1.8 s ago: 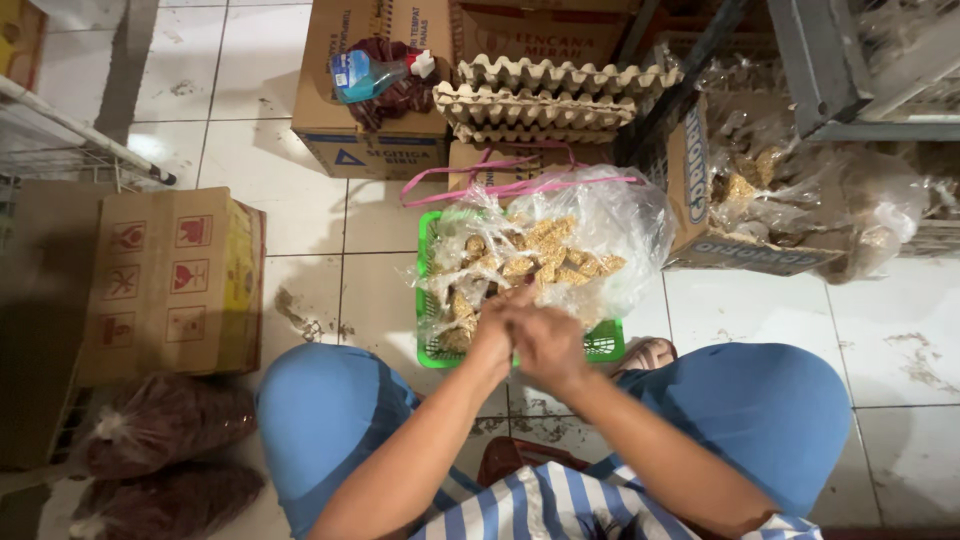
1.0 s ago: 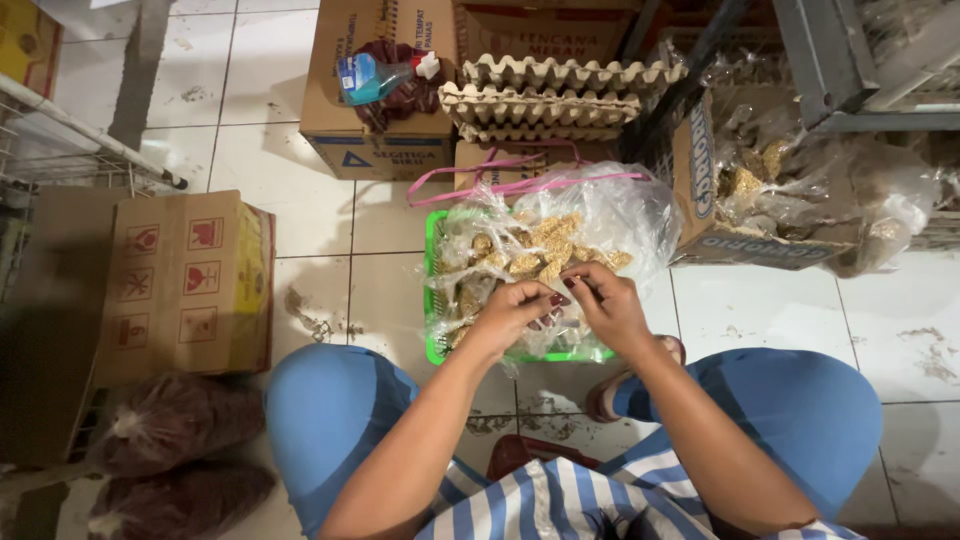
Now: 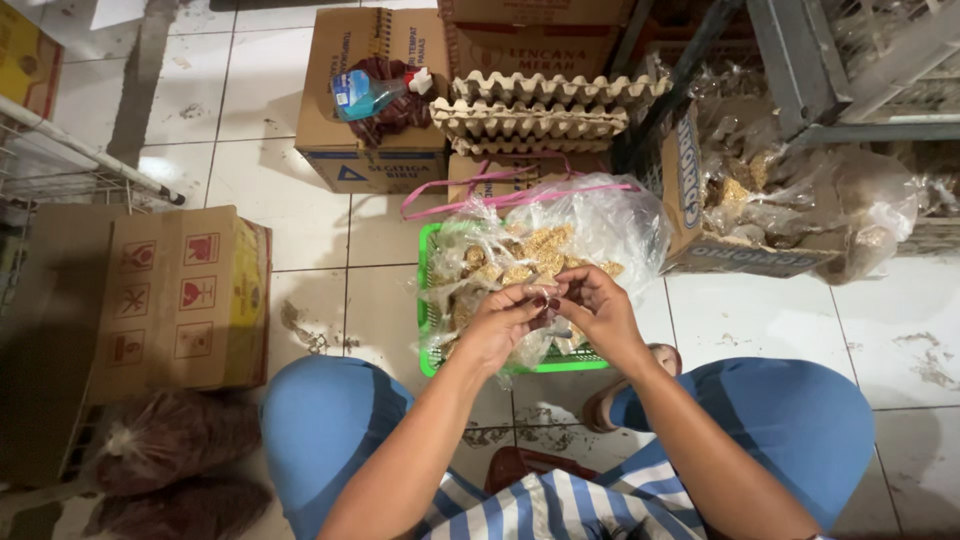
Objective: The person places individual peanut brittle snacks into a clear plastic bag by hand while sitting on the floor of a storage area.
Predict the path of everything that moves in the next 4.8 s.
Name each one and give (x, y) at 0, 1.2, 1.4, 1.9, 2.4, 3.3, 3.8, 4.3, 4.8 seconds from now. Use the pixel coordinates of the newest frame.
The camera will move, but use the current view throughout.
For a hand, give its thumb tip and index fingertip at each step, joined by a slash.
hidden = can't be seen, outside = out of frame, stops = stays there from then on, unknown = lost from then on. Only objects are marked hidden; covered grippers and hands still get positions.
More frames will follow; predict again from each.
small clear plastic bag: (537, 322) (534, 308) (536, 312) (536, 309) (538, 305) (534, 319) (499, 302) (505, 319) (526, 322)
left hand: (536, 306)/(545, 294) (533, 306)/(523, 289) (524, 289)/(520, 279) (529, 297)/(530, 292) (546, 315)/(537, 299) (545, 333)/(518, 325) (500, 314)/(503, 317) (516, 332)/(495, 334) (491, 315)/(501, 316)
right hand: (556, 303)/(559, 282) (560, 285)/(552, 279) (556, 303)/(551, 298) (550, 303)/(547, 292) (563, 276)/(562, 276) (557, 332)/(557, 319) (552, 311)/(557, 315) (549, 322)/(548, 314) (560, 302)/(546, 305)

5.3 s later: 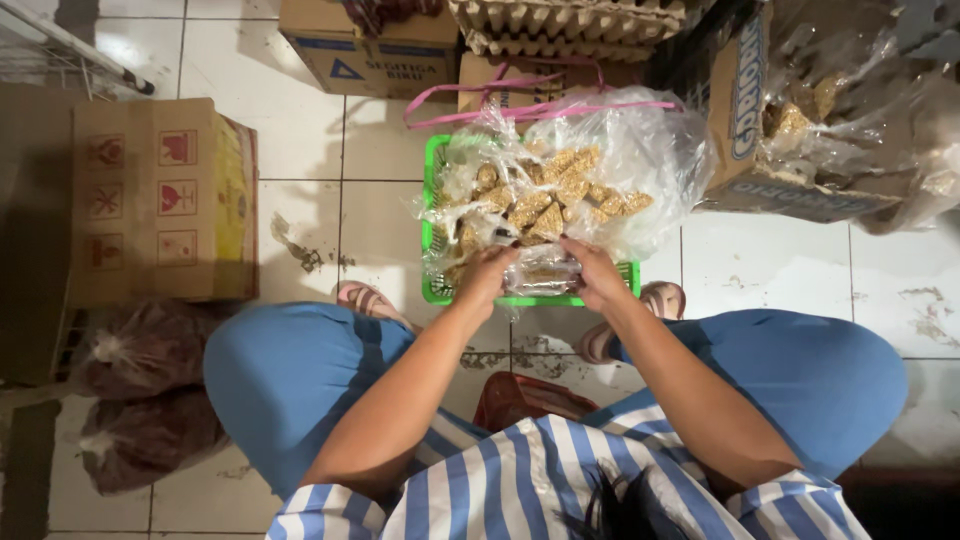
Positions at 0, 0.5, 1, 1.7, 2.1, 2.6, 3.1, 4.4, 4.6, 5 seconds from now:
small clear plastic bag: (537, 270) (513, 263) (520, 263) (503, 254) (503, 242) (498, 250) (501, 247) (490, 231) stops
metal spoon: hidden hidden hidden (565, 257) (571, 254) (557, 274) (566, 258) (576, 254) (580, 250) (574, 233)
open clear bag of golden grains: (538, 276) (535, 272) (529, 280) (525, 270) (530, 267) (527, 269) (530, 269) (517, 273) stops
left hand: (514, 253)/(514, 259) (517, 248)/(513, 243) (518, 251)/(512, 250) (515, 240)/(509, 241) (516, 245)/(504, 238) (501, 250)/(495, 239) (511, 248)/(502, 238) (488, 215)/(482, 211) (487, 208)/(484, 216) (501, 211)/(504, 217)
right hand: (565, 241)/(565, 248) (560, 262)/(568, 252) (536, 274)/(533, 260) (597, 248)/(591, 249) (607, 246)/(600, 246) (561, 301)/(550, 295) (595, 255)/(586, 252) (617, 251)/(610, 248) (626, 249)/(619, 245) (620, 236)/(613, 231)

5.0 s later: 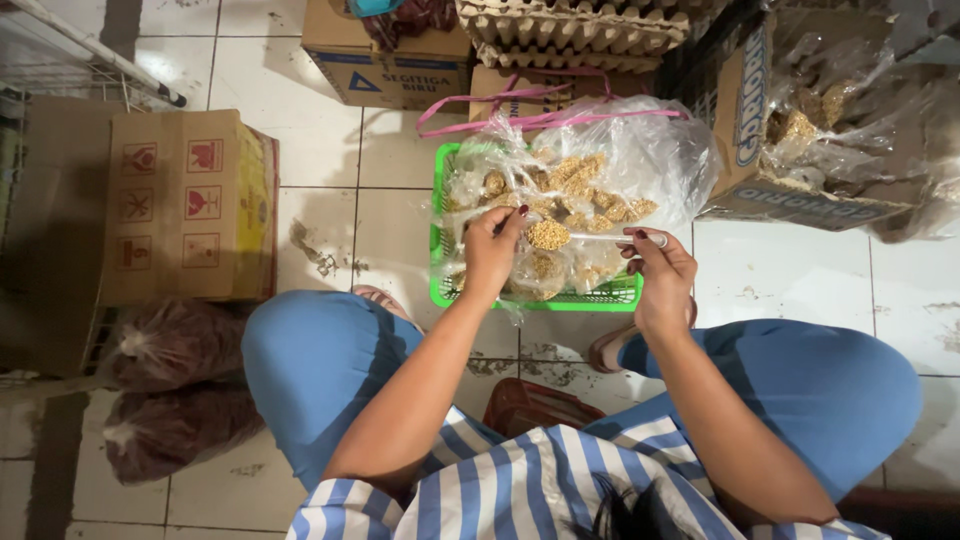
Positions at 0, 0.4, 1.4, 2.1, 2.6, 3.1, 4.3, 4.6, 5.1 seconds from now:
small clear plastic bag: (516, 234) (531, 237) (489, 235) (487, 223) (507, 250) (509, 254) (509, 244) (523, 249) (495, 238)
metal spoon: (594, 237) (562, 231) (579, 264) (577, 250) (557, 264) (573, 273) (601, 247) (569, 242) (578, 263)
left hand: (522, 215)/(525, 221) (535, 215)/(539, 208) (492, 209)/(497, 212) (497, 225)/(484, 201) (520, 265)/(498, 253) (518, 265)/(506, 256) (511, 231)/(513, 232) (526, 232)/(528, 230) (492, 213)/(496, 213)
right hand: (641, 240)/(634, 235) (585, 235)/(581, 228) (627, 269)/(619, 259) (616, 261)/(611, 252) (572, 274)/(564, 262) (597, 268)/(591, 265) (653, 244)/(645, 240) (597, 249)/(593, 240) (609, 273)/(602, 264)

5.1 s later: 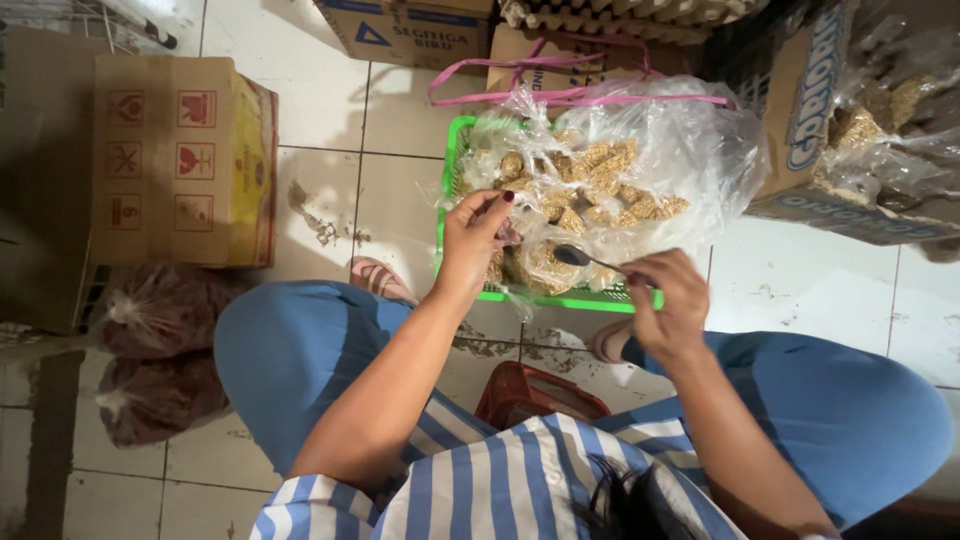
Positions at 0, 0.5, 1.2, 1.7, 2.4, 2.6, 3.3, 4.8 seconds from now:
small clear plastic bag: (509, 226) (514, 223) (526, 227) (515, 221) (582, 243) (592, 205) (573, 209) (560, 240)
metal spoon: (600, 262) (612, 253) (620, 224) (596, 242) hidden hidden hidden hidden
left hand: (507, 199)/(511, 198) (516, 200)/(518, 200) (527, 203)/(530, 205) (512, 201)/(514, 194) (590, 247)/(584, 235) (604, 217)/(577, 162) (575, 236)/(574, 239) (560, 214)/(560, 214)
right hand: (633, 276)/(627, 266) (644, 245)/(638, 243) (674, 228)/(671, 219) (637, 266)/(634, 256) (579, 253)/(579, 190) (597, 230)/(594, 184) (747, 213)/(756, 190) (582, 222)/(578, 213)

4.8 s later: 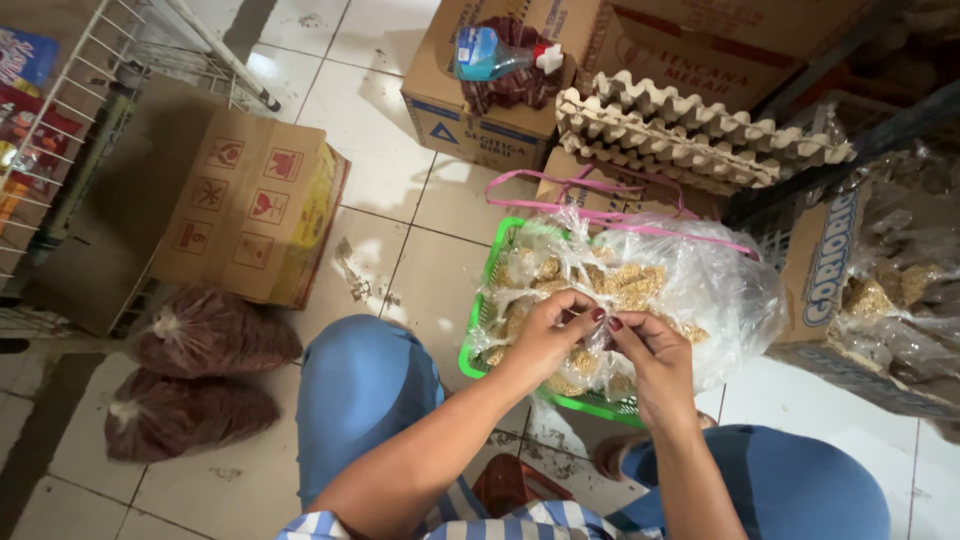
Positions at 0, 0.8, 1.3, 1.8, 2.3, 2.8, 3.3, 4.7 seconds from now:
small clear plastic bag: (594, 339) (599, 322) (601, 331) (609, 331) (614, 336) (576, 301) (573, 306) (567, 311)
metal spoon: hidden hidden hidden hidden hidden (596, 339) (638, 351) (657, 361)
left hand: (598, 317)/(598, 317) (579, 292)/(577, 290) (605, 336)/(599, 312) (594, 309)/(592, 308) (616, 339)/(611, 318) (572, 294)/(558, 280) stops
right hand: (617, 328)/(614, 320) (618, 320)/(616, 309) (634, 312)/(630, 307) (618, 336)/(634, 317) (623, 330)/(637, 322) (606, 341)/(611, 313) (658, 349)/(650, 347) (701, 370)/(695, 362)

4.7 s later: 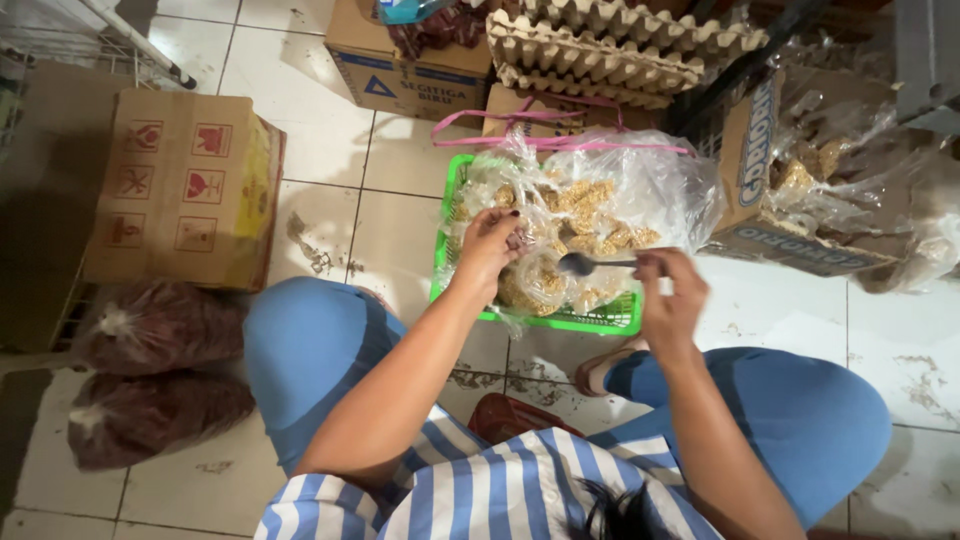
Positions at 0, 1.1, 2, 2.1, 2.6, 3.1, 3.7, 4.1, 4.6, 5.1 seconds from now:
small clear plastic bag: (521, 240) (570, 271) (535, 308) (538, 312) (566, 293) (569, 262) (572, 289) (563, 279) (559, 273) (562, 285)
metal spoon: (609, 264) hidden hidden hidden hidden (569, 277) hidden hidden hidden hidden
left hand: (517, 220)/(512, 216) (571, 289)/(565, 268) (554, 300)/(555, 295) (556, 311)/(560, 304) (580, 297)/(568, 295) (542, 248)/(543, 249) (543, 290)/(553, 282) (554, 274)/(557, 264) (552, 259)/(556, 247) (561, 263)/(558, 262)
right hand: (648, 263)/(642, 257) (595, 251)/(588, 252) (577, 308)/(562, 268) (576, 313)/(552, 267) (598, 265)/(593, 282) (611, 252)/(602, 255) (581, 270)/(573, 263) (578, 275)/(574, 267) (564, 276)/(568, 265) (575, 274)/(575, 266)

